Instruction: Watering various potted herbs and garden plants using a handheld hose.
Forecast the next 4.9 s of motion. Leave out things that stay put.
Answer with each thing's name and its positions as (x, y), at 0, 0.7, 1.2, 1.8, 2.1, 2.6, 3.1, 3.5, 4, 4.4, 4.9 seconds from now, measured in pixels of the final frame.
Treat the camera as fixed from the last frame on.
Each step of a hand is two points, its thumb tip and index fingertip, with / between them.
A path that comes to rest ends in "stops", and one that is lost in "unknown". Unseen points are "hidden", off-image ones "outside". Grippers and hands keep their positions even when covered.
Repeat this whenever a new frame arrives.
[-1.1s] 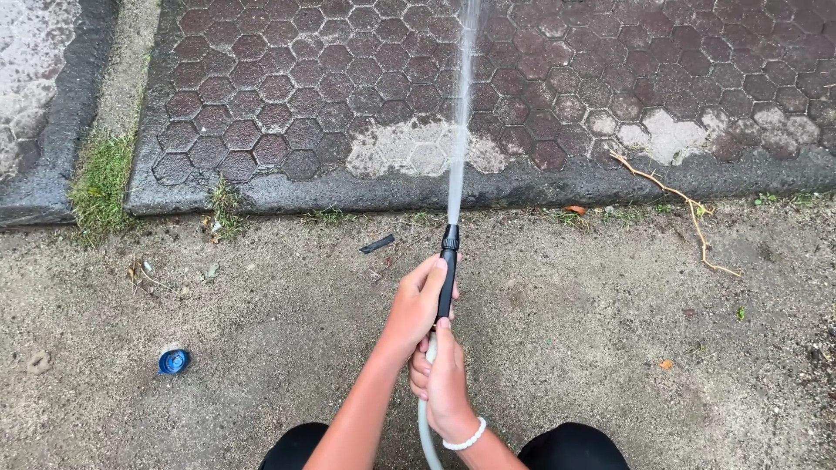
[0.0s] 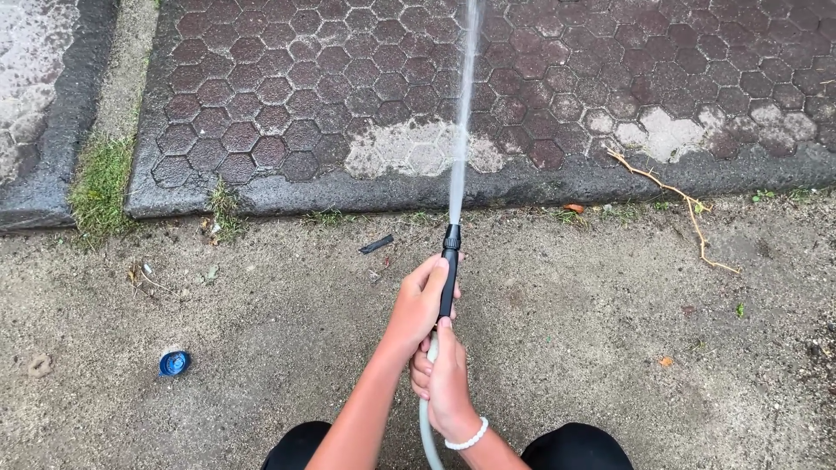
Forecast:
grey garden hose with black spray nozzle: (451, 258) (448, 258) (449, 258) (447, 259) (446, 259) (438, 259) (413, 259) (392, 257) stops
left hand: (447, 262)/(466, 259) (443, 260)/(465, 257) (445, 260)/(466, 258) (442, 263)/(464, 259) (442, 262)/(462, 259) (433, 262)/(456, 262) (407, 261)/(427, 270) (387, 258)/(406, 267) (400, 259)/(409, 271) (404, 261)/(419, 261) (397, 262)/(414, 262)
right hand: (444, 320)/(425, 351) (444, 320)/(424, 351) (444, 320)/(424, 351) (441, 321)/(421, 355) (440, 322)/(421, 356) (434, 321)/(415, 355) (418, 322)/(403, 355) (405, 321)/(393, 356) (403, 320)/(391, 357) (401, 325)/(391, 363) (398, 327)/(389, 367)

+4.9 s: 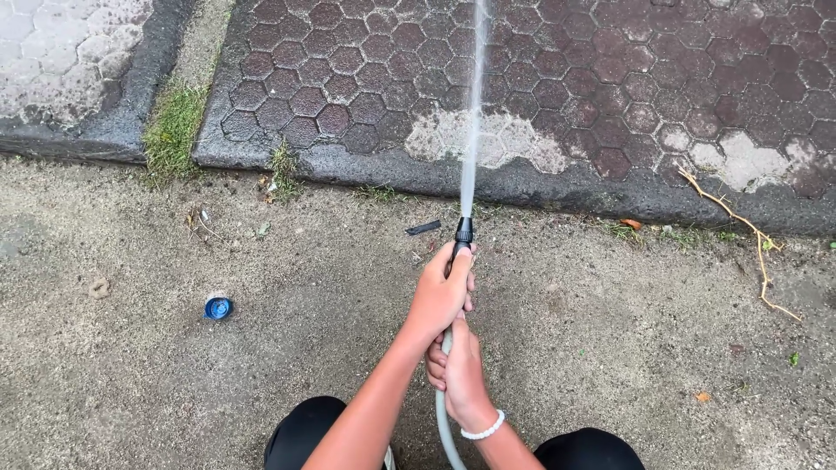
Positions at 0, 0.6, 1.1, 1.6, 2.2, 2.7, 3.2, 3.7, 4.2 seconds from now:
grey garden hose with black spray nozzle: (461, 244) (461, 246) (449, 246) (435, 244) (425, 243) (427, 243) (440, 243) (464, 242) (437, 242)
left hand: (468, 249)/(482, 253) (471, 252)/(480, 262) (457, 249)/(465, 268) (447, 247)/(453, 262) (436, 245)/(442, 257) (437, 244)/(442, 260) (453, 243)/(459, 258) (474, 245)/(487, 247) (450, 240)/(456, 256)
right hand: (453, 314)/(440, 351) (454, 316)/(445, 354) (457, 314)/(455, 350) (456, 309)/(454, 347) (449, 308)/(449, 345) (449, 310)/(447, 347) (457, 311)/(453, 346) (465, 313)/(460, 346) (453, 310)/(450, 343)

